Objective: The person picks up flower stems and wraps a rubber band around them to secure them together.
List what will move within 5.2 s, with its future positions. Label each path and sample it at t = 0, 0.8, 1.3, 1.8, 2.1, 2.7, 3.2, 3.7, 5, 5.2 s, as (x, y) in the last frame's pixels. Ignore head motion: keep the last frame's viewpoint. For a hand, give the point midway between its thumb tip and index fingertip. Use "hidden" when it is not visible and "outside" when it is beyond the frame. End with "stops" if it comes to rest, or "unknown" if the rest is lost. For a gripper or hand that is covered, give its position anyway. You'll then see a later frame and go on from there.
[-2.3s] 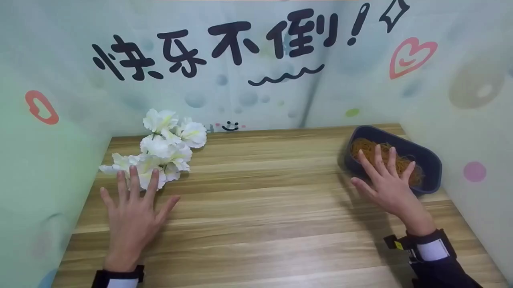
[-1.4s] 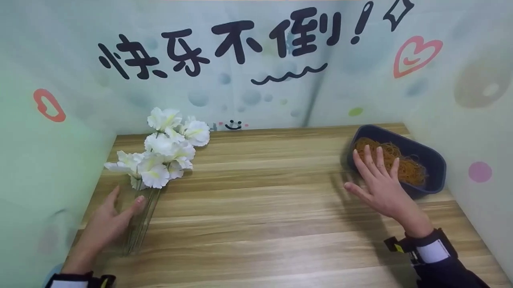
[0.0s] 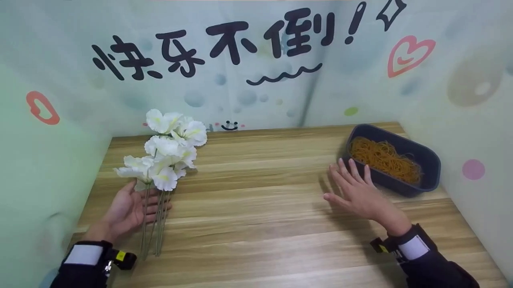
bunch of white flowers: (165, 162) (171, 158) (162, 146) (153, 145) (167, 149) (169, 161) (169, 162) (171, 161) (154, 168) (155, 168)
left hand: (148, 178) (185, 174) (187, 156) (192, 157) (213, 162) (224, 168) (216, 166) (211, 163) (191, 162) (192, 162)

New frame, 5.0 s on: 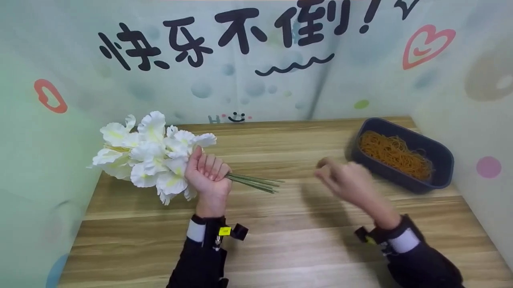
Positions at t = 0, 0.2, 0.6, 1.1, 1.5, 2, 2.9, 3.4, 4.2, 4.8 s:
bunch of white flowers: (162, 158) (163, 159) (163, 160) (162, 161) (164, 162) (167, 164) (168, 160) (168, 160) (171, 160) (181, 158)
yellow rubber band: hidden hidden hidden hidden hidden hidden (364, 141) (333, 156) (289, 177) (280, 184)
left hand: (199, 153) (200, 153) (200, 154) (199, 154) (201, 156) (203, 157) (206, 155) (207, 155) (209, 155) (220, 156)
right hand: (315, 164) (357, 142) (377, 140) (379, 147) (382, 142) (391, 135) (371, 129) (342, 148) (293, 174) (281, 174)

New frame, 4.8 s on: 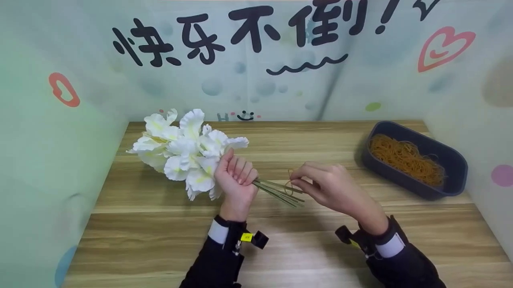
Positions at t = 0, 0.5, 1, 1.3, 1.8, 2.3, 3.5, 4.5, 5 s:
bunch of white flowers: (191, 155) (200, 153) (198, 151) (194, 151) (186, 154) (176, 160) (167, 162) (194, 147) (200, 149)
yellow rubber band: (289, 185) (283, 185) (281, 189) (277, 190) (270, 188) (263, 191) (267, 194) (287, 186) (287, 188)
left hand: (229, 155) (238, 157) (236, 156) (234, 155) (225, 153) (212, 155) (207, 157) (232, 153) (239, 156)
right hand: (291, 175) (290, 172) (282, 181) (276, 187) (268, 194) (260, 202) (274, 206) (297, 169) (288, 171)

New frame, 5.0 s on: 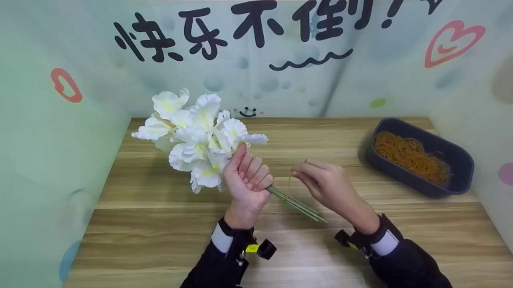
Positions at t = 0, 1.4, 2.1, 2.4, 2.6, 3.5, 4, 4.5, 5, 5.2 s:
bunch of white flowers: (202, 146) (178, 156) (172, 157) (174, 156) (177, 155) (196, 145) (193, 144) (194, 144) (187, 150) (178, 156)
yellow rubber band: (289, 185) (266, 195) (268, 196) (274, 193) (277, 191) (291, 187) (290, 187) (288, 189) (285, 192) (276, 190)
left hand: (241, 153) (214, 153) (212, 153) (214, 153) (217, 153) (236, 153) (233, 152) (233, 152) (228, 153) (216, 154)
right hand: (291, 168) (263, 208) (268, 211) (279, 204) (285, 198) (295, 170) (295, 171) (293, 172) (283, 178) (270, 197)

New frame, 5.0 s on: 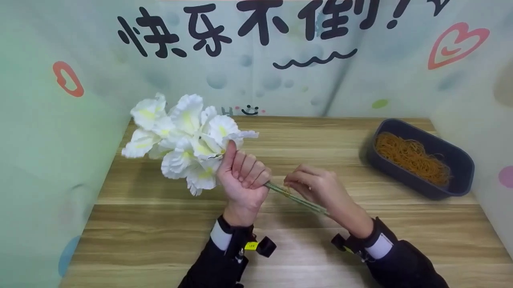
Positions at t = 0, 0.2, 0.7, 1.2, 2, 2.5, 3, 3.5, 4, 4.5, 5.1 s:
bunch of white flowers: (191, 146) (181, 152) (161, 154) (170, 153) (196, 140) (191, 150) (176, 157) (168, 158) (165, 156) (161, 152) (160, 146)
yellow rubber band: (287, 190) (278, 188) (267, 192) (279, 190) (296, 185) (292, 184) (273, 181) (268, 185) (269, 187) (272, 187) (276, 186)
left hand: (232, 151) (219, 151) (204, 150) (218, 152) (237, 150) (231, 151) (215, 152) (206, 152) (206, 151) (211, 152) (216, 151)
right hand: (285, 177) (272, 195) (267, 209) (283, 196) (304, 164) (290, 169) (269, 189) (266, 196) (268, 200) (275, 199) (286, 190)

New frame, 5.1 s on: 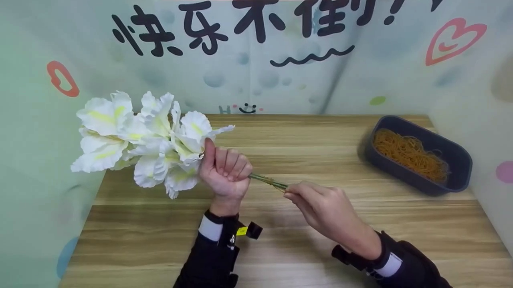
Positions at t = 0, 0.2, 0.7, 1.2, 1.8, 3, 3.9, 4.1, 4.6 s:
bunch of white flowers: (156, 146) (157, 145) (155, 146) (153, 146) (157, 146) (167, 144) (182, 144) (188, 145) (190, 145)
yellow rubber band: (274, 184) (277, 183) (280, 182) (283, 181) (284, 179) (278, 187) (284, 192) stops
right hand: (284, 188) (288, 186) (299, 180) (303, 180) (305, 173) (295, 183) (289, 185) stops

